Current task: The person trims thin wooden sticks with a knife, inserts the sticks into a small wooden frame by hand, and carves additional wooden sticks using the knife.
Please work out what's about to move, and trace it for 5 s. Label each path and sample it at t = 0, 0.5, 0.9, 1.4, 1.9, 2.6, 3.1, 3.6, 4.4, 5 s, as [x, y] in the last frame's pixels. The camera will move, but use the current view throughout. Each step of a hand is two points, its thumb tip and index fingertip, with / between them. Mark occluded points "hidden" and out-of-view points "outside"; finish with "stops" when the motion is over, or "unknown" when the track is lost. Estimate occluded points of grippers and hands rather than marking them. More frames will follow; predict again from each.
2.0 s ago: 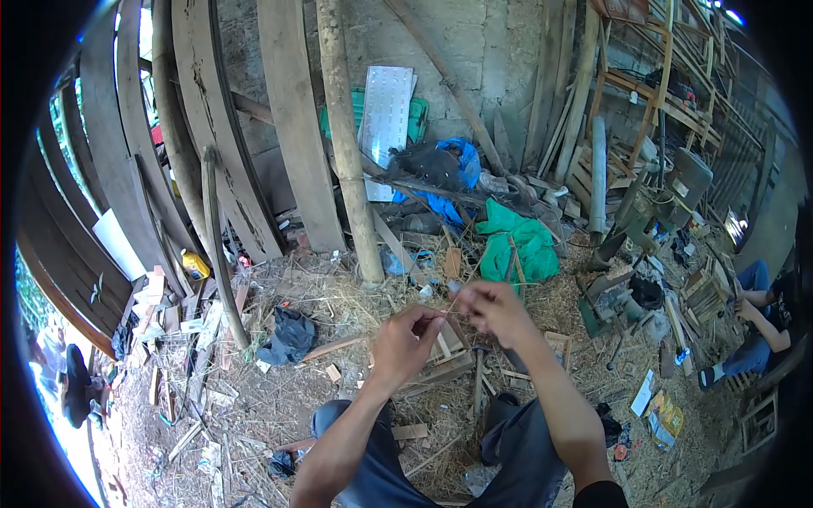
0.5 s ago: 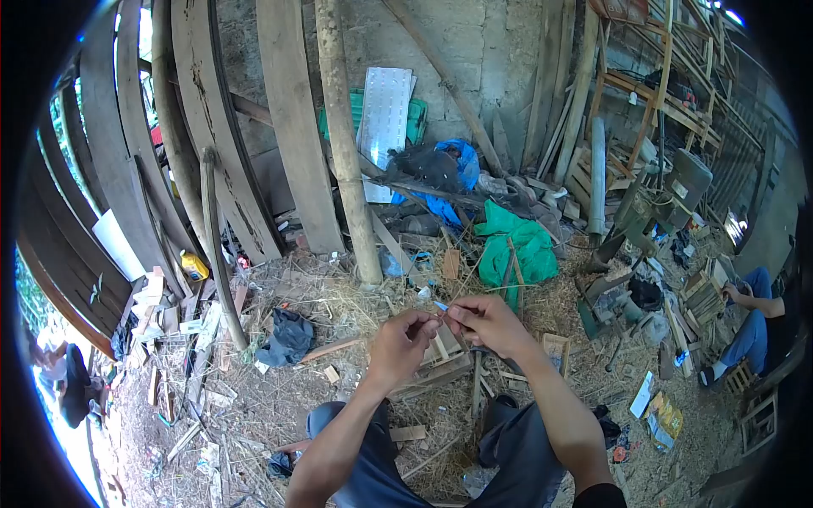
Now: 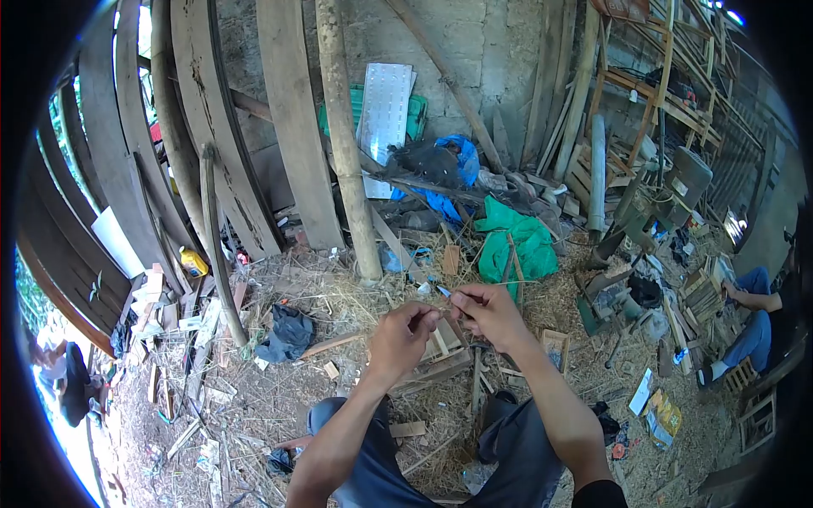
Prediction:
small carving knife: [473, 317] [466, 322] [491, 315] [504, 318] [520, 313] [511, 306] [471, 325] [521, 305] [478, 315] [485, 321]
thin wooden stick: [447, 310] [441, 311] [457, 294] [460, 301] [469, 295] [462, 298] [446, 310] [467, 294] [455, 309] [453, 300]
right hand: [454, 297]/[448, 302] [451, 301]/[444, 307] [471, 283]/[463, 288] [484, 276]/[477, 282] [501, 266]/[493, 270] [497, 272]/[487, 273] [452, 304]/[445, 309] [507, 257]/[499, 259] [463, 289]/[455, 296] [462, 287]/[455, 288]

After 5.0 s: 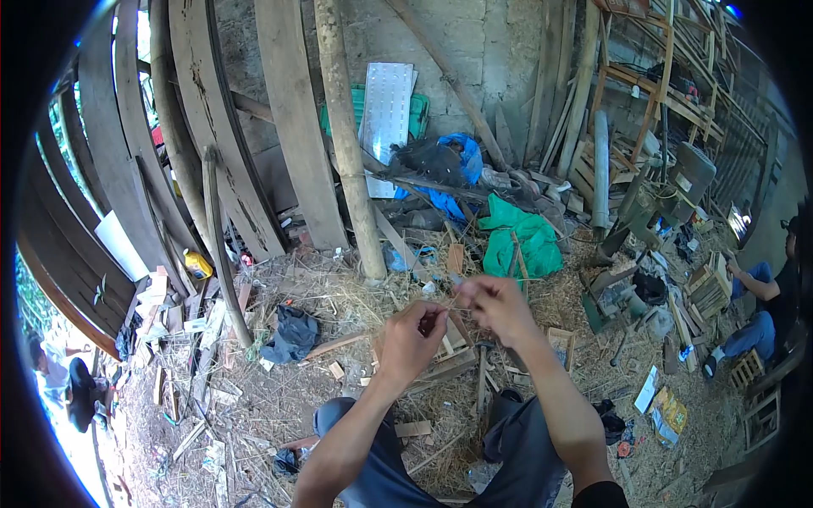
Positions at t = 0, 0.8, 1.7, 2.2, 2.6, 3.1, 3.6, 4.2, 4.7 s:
small carving knife: [489, 320] [514, 318] [492, 298] [493, 289] [476, 317] [508, 322] [510, 324] [523, 309] [489, 317]
thin wooden stick: [457, 300] [450, 281] [432, 297] [461, 304] [448, 310] [463, 301] [470, 295] [471, 295] [467, 286]
left hand: [442, 314]/[438, 311] [427, 302]/[425, 301] [382, 286]/[386, 288] [436, 319]/[436, 316] [437, 313]/[441, 312] [444, 321]/[445, 322] stops
right hand: [466, 287]/[459, 287] [491, 278]/[485, 284] [480, 305]/[487, 300] [484, 293]/[487, 287] [465, 300]/[452, 295] [483, 282]/[475, 289] [488, 281]/[479, 288] [497, 275]/[489, 279] [468, 296]/[460, 299]

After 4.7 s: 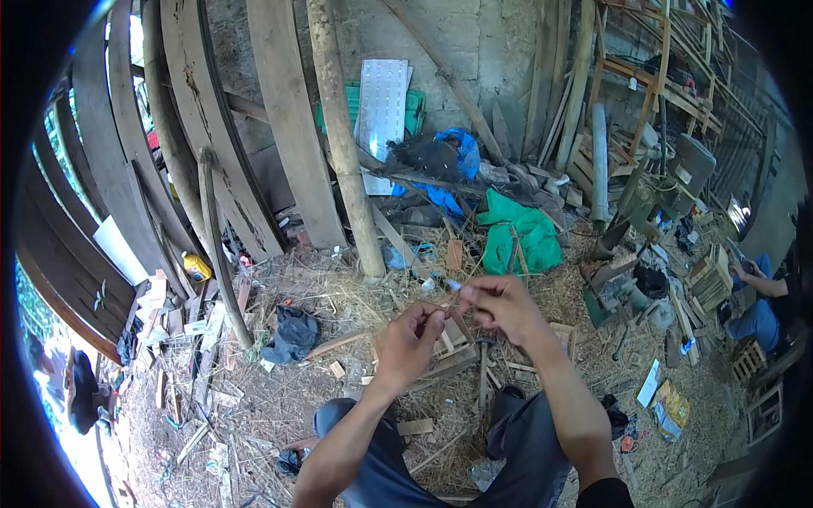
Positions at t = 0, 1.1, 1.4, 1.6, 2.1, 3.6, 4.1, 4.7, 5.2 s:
small carving knife: [488, 315] [507, 320] [510, 317] [506, 324] [495, 314] [513, 318] [528, 311] [520, 313] [525, 307]
right hand: [466, 294]/[458, 297] [480, 280]/[471, 286] [486, 275]/[476, 276] [477, 290]/[467, 294] [473, 287]/[465, 290] [487, 279]/[476, 281] [512, 262]/[501, 260] [504, 264]/[493, 266] [518, 250]/[507, 251]

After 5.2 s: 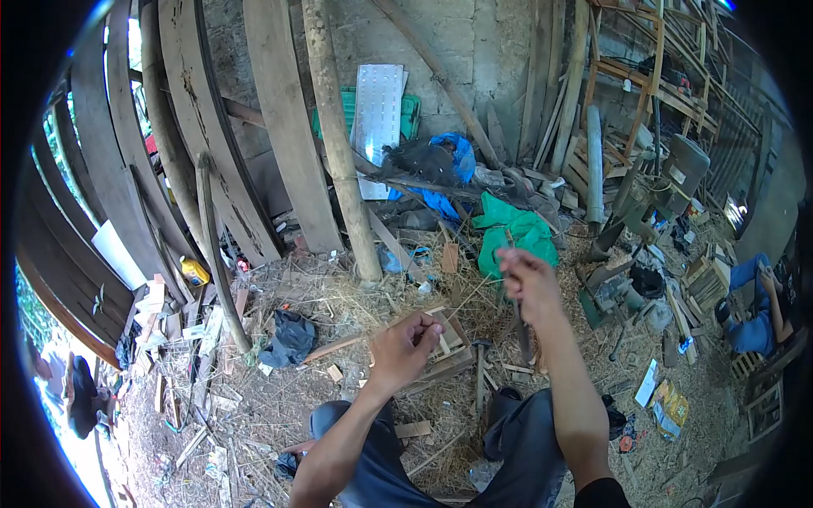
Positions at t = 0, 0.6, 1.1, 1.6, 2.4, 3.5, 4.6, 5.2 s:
small carving knife: [518, 309] [504, 315] [514, 310] [525, 303] [473, 299] [502, 279] [519, 312] [519, 319]
thin wooden stick: [467, 297] [463, 297] [460, 293] [471, 292] [417, 301] [498, 266] [540, 264] [541, 275]
small wooden frame: [446, 338] [446, 338] [446, 338] [446, 338] [446, 338] [454, 333] [454, 307] [456, 306]
left hand: [435, 328]/[435, 330] [441, 325]/[439, 326] [429, 324]/[426, 324] [432, 321]/[427, 320] [387, 269]/[390, 269] [453, 316]/[454, 313] [442, 312]/[442, 297] [441, 312]/[441, 297]
right hand: [510, 253]/[499, 253] [486, 269]/[475, 271] [501, 261]/[490, 262] [518, 251]/[510, 251] [460, 320]/[461, 317] [486, 279]/[488, 283] [493, 290]/[491, 287] [487, 296]/[485, 290]

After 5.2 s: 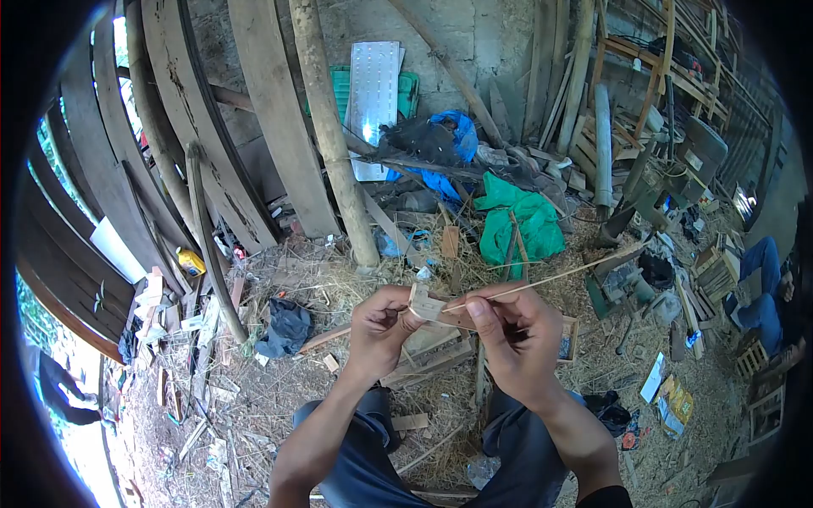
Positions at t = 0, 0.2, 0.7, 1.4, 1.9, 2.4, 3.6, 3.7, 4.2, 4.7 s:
small carving knife: [513, 333] [512, 333] [501, 321] [495, 303] [492, 297] [451, 326] [484, 342] stops
thin wooden stick: [544, 279] [545, 281] [529, 266] [500, 245] [480, 249] [395, 232] [430, 234] [431, 234] stops
small wooden frame: [434, 317] [433, 316] [428, 315] [434, 320] [432, 315] [417, 307] [453, 290] stops
left hand: [423, 317]/[423, 299] [424, 316]/[424, 298] [436, 317]/[426, 297] [438, 311]/[431, 293] [433, 306]/[429, 289] [390, 275]/[392, 268] [422, 329]/[422, 313] stops
right hand: [474, 304]/[473, 296] [471, 304]/[473, 295] [459, 301]/[462, 295] [461, 290]/[464, 289] [454, 293]/[459, 285] [415, 335]/[425, 320] [440, 326]/[443, 316] stops

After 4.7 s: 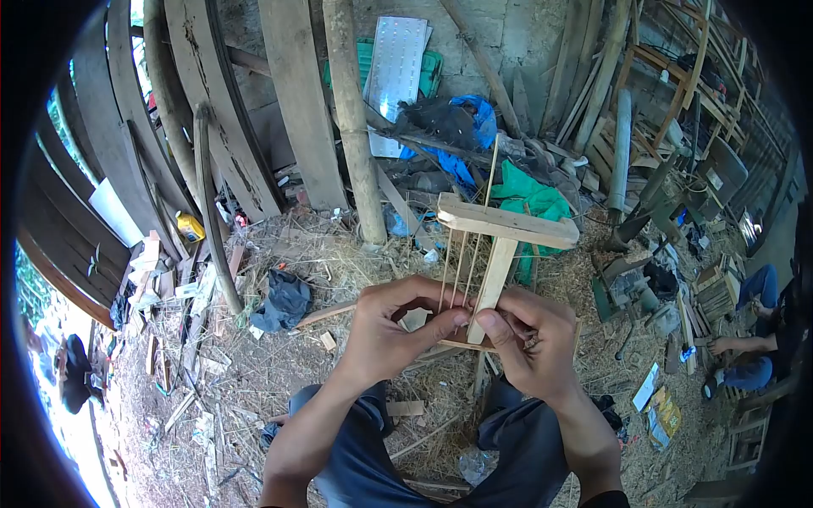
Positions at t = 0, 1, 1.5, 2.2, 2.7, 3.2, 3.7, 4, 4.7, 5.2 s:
small carving knife: [530, 339] [528, 315] [523, 313] [520, 309] [501, 316] [502, 307] [500, 284] [496, 292] [539, 274] [523, 276]
thin wooden stick: [485, 213] [481, 227] [471, 235] [470, 235] [445, 252] [450, 251] [461, 245] [458, 250] [451, 254] [461, 296]
small wooden frame: [493, 279] [490, 270] [485, 271] [484, 270] [463, 282] [467, 277] [471, 270] [467, 274] [453, 300] [458, 322]
left hand: [459, 321]/[461, 302] [462, 315]/[458, 305] [460, 319]/[456, 311] [462, 309]/[459, 305] [444, 286]/[447, 271] [437, 279]/[442, 264] [442, 287]/[442, 271] [445, 289]/[450, 280] [440, 285]/[444, 277] [451, 309]/[453, 302]
right hand: [483, 318]/[485, 306] [489, 299]/[488, 294] [485, 299]/[486, 294] [487, 296]/[487, 294] [470, 306]/[468, 299] [472, 300]/[474, 295] [475, 288]/[480, 290] [469, 294]/[479, 293] [509, 261]/[514, 264] [490, 277]/[493, 278]

